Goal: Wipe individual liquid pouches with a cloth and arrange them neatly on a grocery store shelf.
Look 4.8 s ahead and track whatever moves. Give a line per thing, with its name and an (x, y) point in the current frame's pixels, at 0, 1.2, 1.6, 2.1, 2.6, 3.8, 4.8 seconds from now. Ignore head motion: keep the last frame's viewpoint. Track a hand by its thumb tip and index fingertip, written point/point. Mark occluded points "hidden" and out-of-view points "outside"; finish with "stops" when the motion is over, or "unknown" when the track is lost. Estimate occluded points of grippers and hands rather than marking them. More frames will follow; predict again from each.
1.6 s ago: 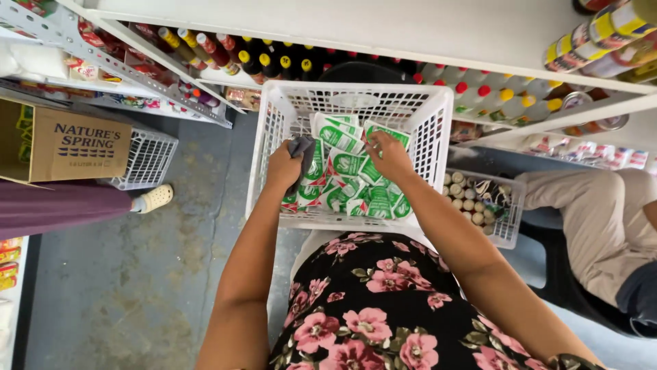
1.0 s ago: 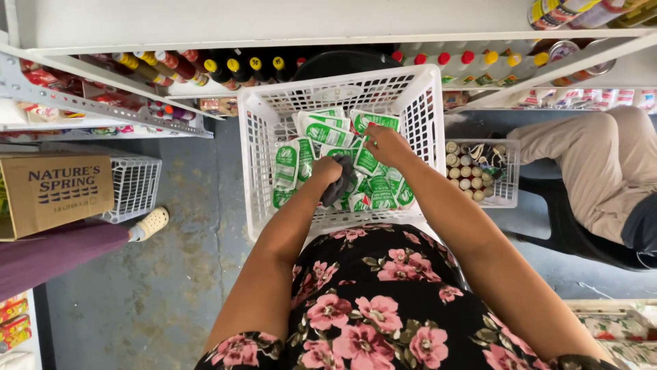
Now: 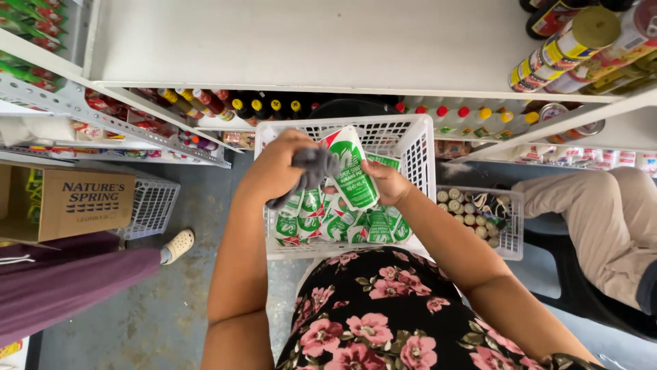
gray cloth: (311, 166) (304, 162) (372, 156) (355, 169) (367, 116) outside outside
green and white vinegar pouch: (351, 168) (374, 167) (386, 128) (390, 120) (392, 118) hidden outside
left hand: (301, 165)/(316, 147) (300, 164)/(302, 147) (381, 183)/(399, 144) (348, 173)/(360, 155) (362, 103)/(366, 89) outside outside
right hand: (364, 158)/(331, 161) (390, 132)/(368, 160) (377, 127)/(336, 123) (405, 98)/(394, 101) (399, 104)/(395, 118) unknown

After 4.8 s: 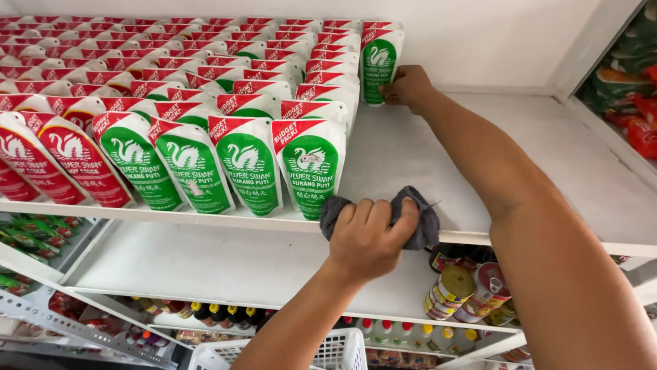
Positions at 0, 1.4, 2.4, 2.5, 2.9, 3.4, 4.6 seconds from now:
gray cloth: (385, 217) (363, 266) outside outside outside outside outside
green and white vinegar pouch: (379, 65) (364, 140) hidden hidden hidden hidden hidden
left hand: (396, 218)/(407, 202) (363, 276)/(375, 259) outside outside outside outside outside
right hand: (379, 85)/(382, 79) (396, 169)/(413, 139) outside outside outside outside outside/(332, 353)

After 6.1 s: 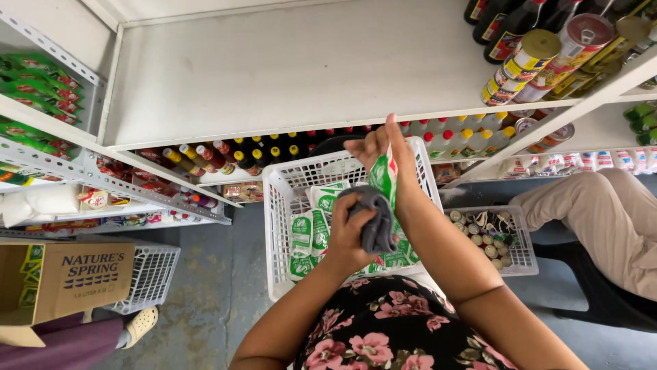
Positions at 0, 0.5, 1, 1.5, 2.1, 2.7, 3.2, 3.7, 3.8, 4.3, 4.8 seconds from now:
gray cloth: (372, 216) (329, 187) (322, 178) (318, 147) (340, 193) (389, 120) outside outside outside outside outside
green and white vinegar pouch: (384, 177) (362, 159) (358, 170) (359, 166) (390, 155) (419, 112) outside outside outside outside outside
left hand: (393, 239)/(375, 211) (334, 186)/(319, 169) (332, 165)/(321, 154) (325, 161)/(318, 136) (338, 194)/(342, 180) (384, 113)/(392, 94) outside outside outside outside outside
right hand: (395, 119)/(387, 156) (378, 114)/(382, 145) (383, 142)/(363, 158) (383, 149)/(368, 157) (416, 130)/(404, 137) (414, 131)/(410, 124) outside unknown

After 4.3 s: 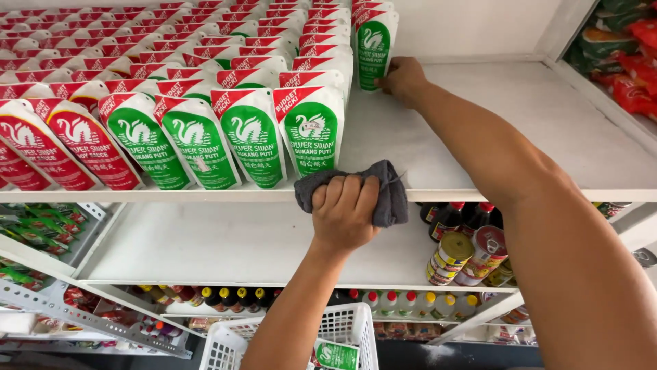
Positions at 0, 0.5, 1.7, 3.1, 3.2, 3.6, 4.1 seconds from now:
gray cloth: (359, 192) (360, 193) (324, 272) outside outside outside outside
green and white vinegar pouch: (374, 49) (368, 46) (348, 115) hidden hidden hidden hidden
left hand: (381, 195)/(372, 177) (378, 193)/(372, 179) (334, 286)/(327, 271) outside outside outside outside
right hand: (376, 80)/(378, 74) (372, 79)/(375, 77) (394, 212)/(398, 201) (338, 357)/(340, 354) (337, 357)/(340, 354) (334, 361)/(338, 358) (327, 367)/(330, 361)

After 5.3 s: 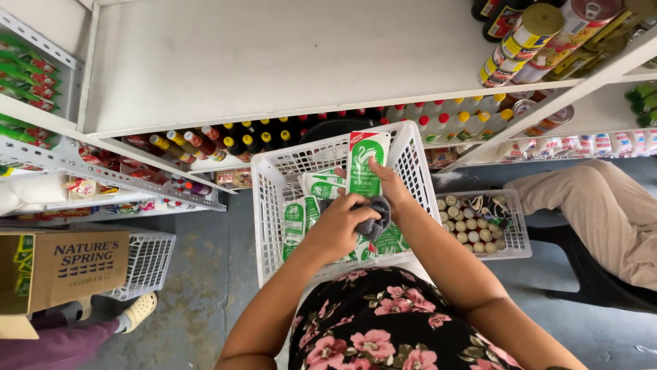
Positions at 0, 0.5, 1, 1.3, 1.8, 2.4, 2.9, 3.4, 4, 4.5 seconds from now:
gray cloth: (368, 216) (371, 166) (354, 208) (358, 176) (360, 160) (375, 17) outside outside outside outside
green and white vinegar pouch: (366, 164) (379, 199) (394, 156) (385, 147) (394, 142) (486, 22) outside outside outside outside
left hand: (353, 228)/(376, 212) (375, 182)/(383, 155) (351, 215)/(366, 196) (354, 161)/(354, 130) (358, 137)/(366, 132) (362, 18)/outside outside outside outside outside
right hand: (373, 155)/(352, 154) (391, 151)/(346, 155) (410, 132)/(392, 134) (394, 131)/(388, 134) (396, 143)/(397, 158) (508, 17)/(499, 19) outside outside outside outside

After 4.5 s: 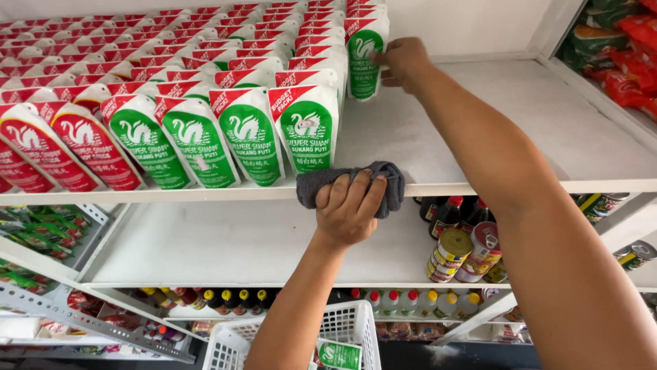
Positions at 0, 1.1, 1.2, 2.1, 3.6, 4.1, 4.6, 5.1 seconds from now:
gray cloth: (354, 187) (264, 365) outside outside (291, 340) (292, 350) (299, 358) outside
green and white vinegar pouch: outside outside outside (295, 369) outside outside outside (336, 350)
left hand: (373, 188)/(379, 175) outside/(263, 359) outside outside (296, 369)/(293, 343) (288, 357)/(291, 334) (293, 350)/(292, 325) outside
right hand: (372, 53)/(380, 53) (318, 368)/(319, 366) outside/(321, 368) outside (326, 335)/(297, 334) (331, 330)/(289, 334) (319, 347)/(284, 343) (319, 342)/(301, 338)

